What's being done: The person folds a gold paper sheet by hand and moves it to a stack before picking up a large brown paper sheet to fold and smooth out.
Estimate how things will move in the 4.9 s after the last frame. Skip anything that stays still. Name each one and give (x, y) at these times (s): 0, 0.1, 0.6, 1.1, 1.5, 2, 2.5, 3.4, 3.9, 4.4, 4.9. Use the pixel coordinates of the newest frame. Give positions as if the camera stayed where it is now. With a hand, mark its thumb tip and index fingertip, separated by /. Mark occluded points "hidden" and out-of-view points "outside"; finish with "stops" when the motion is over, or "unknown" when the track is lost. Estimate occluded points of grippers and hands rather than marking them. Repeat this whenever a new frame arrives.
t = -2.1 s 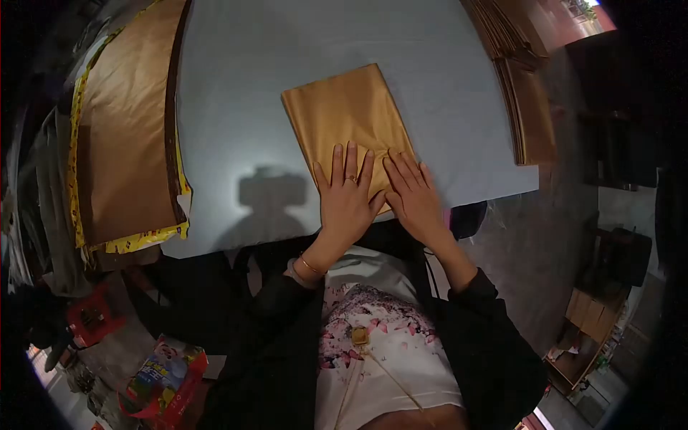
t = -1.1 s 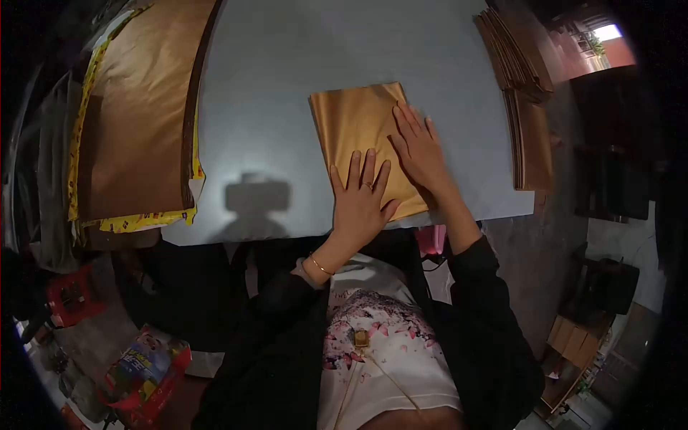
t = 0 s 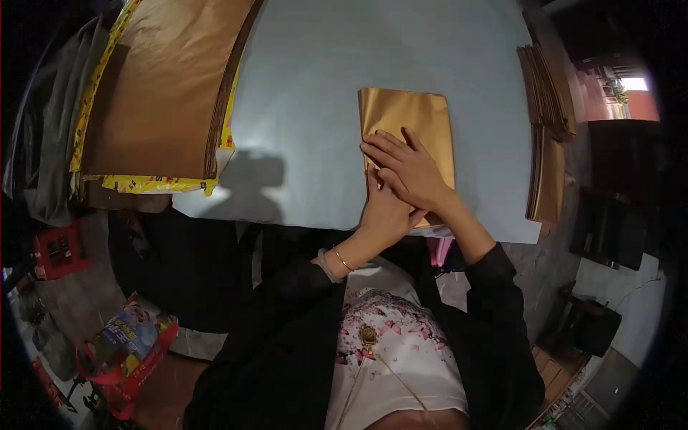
left hand: (425, 210)/(422, 176) (425, 210)/(421, 175) (425, 209)/(420, 174) (421, 212)/(419, 180) (423, 210)/(422, 171) (426, 213)/(426, 175) (377, 175)/(365, 142) (382, 180)/(375, 145) stops
right hand: (380, 170)/(366, 146) (377, 164)/(364, 140) (361, 134)/(359, 108) (356, 123)/(358, 95) (421, 105)/(424, 82) (465, 139)/(476, 126) (450, 163)/(459, 165) (450, 157)/(455, 165) stops

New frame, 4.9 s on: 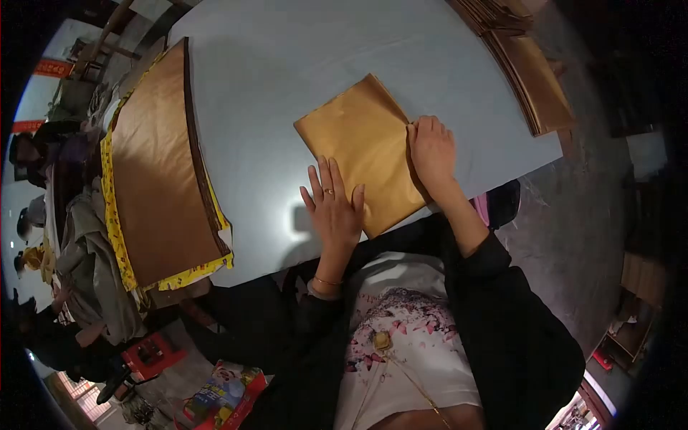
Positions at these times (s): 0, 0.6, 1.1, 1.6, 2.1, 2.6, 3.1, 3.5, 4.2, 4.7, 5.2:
left hand: (360, 186)/(330, 162) (361, 187)/(331, 162) (362, 188)/(333, 163) (354, 192)/(335, 164) (362, 186)/(332, 162) (347, 182)/(329, 160) (347, 187)/(308, 133) (348, 191)/(305, 125) stops
right hand: (411, 126)/(421, 127) (413, 126)/(420, 126) (414, 128)/(416, 117) (333, 182)/(327, 153) (378, 164)/(382, 132) (386, 162)/(392, 128) (385, 164)/(393, 129) (385, 163)/(392, 129) (372, 113)/(384, 86) (370, 101)/(379, 74) (352, 177)/(350, 148)

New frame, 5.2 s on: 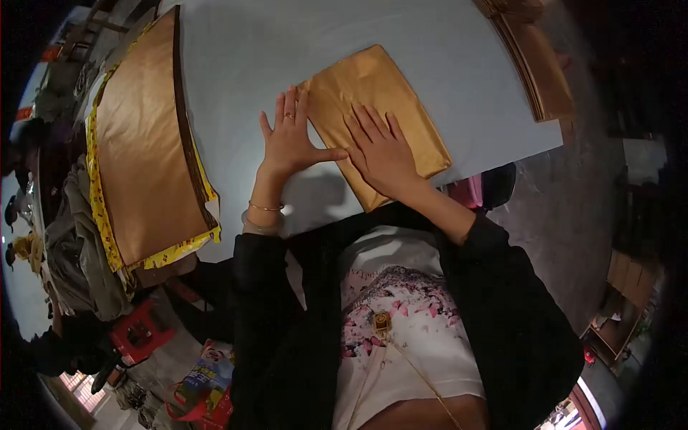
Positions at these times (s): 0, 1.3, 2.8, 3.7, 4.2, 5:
small folded gold paper: (372, 123) (375, 129) (507, 136) (548, 80) (539, 70) (529, 86)
right hand: (351, 146)/(350, 115) (359, 230)/(348, 195) (502, 155)/(498, 141) (566, 122)/(562, 120) (551, 107)/(560, 115) (380, 108)/(374, 91)

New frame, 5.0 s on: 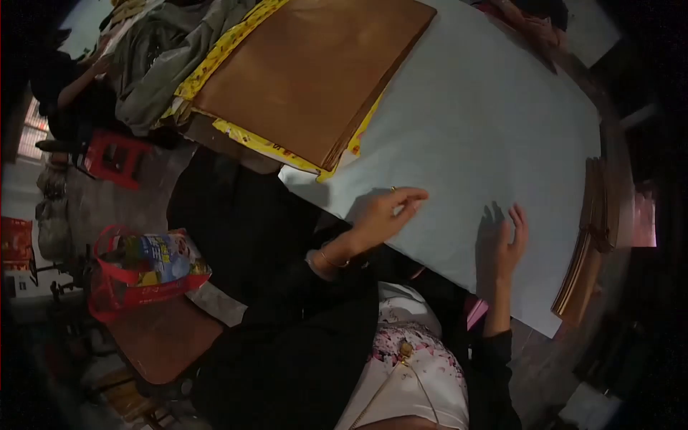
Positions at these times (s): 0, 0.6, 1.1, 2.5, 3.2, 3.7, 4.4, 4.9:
large gold-and-brown paper sheet: (314, 73) (302, 84) (296, 94) (300, 92) (299, 93) (298, 93) (301, 84) (321, 61)
left hand: (416, 207)/(423, 197) (299, 142)/(302, 133) (299, 150)/(303, 140) (298, 142)/(295, 136) (294, 140)/(294, 136) (293, 139)/(293, 135) (298, 142)/(296, 136) (300, 142)/(301, 132)
right hand: (509, 224)/(513, 212) (334, 159)/(316, 145) (325, 141)/(328, 137) (324, 135)/(326, 129) (320, 135)/(319, 121) (326, 141)/(324, 135) (319, 131)/(324, 113) (358, 165)/(359, 145)

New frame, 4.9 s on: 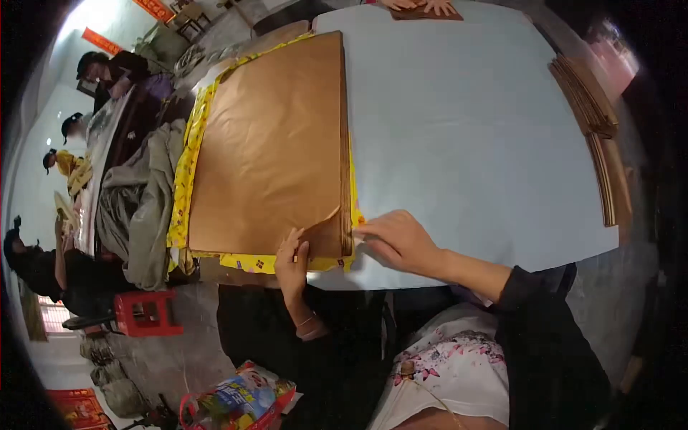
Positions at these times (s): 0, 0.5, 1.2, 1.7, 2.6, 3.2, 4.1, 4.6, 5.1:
large gold-and-brown paper sheet: (274, 148) (329, 119) (519, 42) (491, 134) (490, 178) (487, 191) (491, 195) (504, 205) (500, 186)
left hand: (306, 244)/(301, 234) (383, 152)/(373, 148) unknown
right hand: (372, 245)/(362, 227) (463, 262)/(452, 250) (515, 154)/(480, 136) (559, 172)/(550, 164) (562, 257)/(559, 237) (561, 270)/(555, 261) (561, 246)/(554, 238) (574, 249)/(571, 239) (585, 230)/(579, 232)

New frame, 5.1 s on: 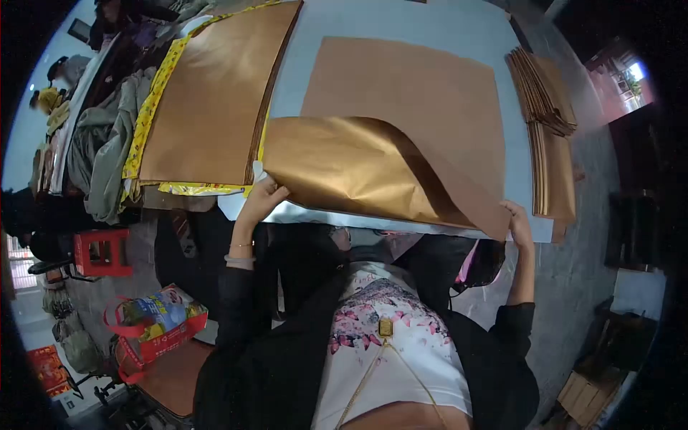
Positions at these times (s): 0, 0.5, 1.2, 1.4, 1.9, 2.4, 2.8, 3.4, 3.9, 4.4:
large gold-and-brown paper sheet: (392, 140) (403, 145) (414, 155) (414, 150) (408, 149) (409, 145) (409, 142) (408, 132) (401, 132) (402, 132)
left hand: (290, 187)/(290, 177) (296, 168)/(289, 177) (279, 156)/(291, 165) (289, 170)/(290, 175) (299, 176)/(288, 174) (294, 173)/(286, 173) (287, 167)/(284, 165) (295, 162)/(284, 155) (296, 156)/(286, 144) (297, 164)/(287, 159)
right hand: (501, 206)/(494, 208) (512, 188)/(498, 193) (499, 195)/(497, 205) (501, 191)/(500, 201) (504, 189)/(502, 193) (506, 195)/(499, 208) (503, 190)/(500, 199) (504, 183)/(505, 195) (501, 178)/(504, 187) (504, 175)/(504, 186)

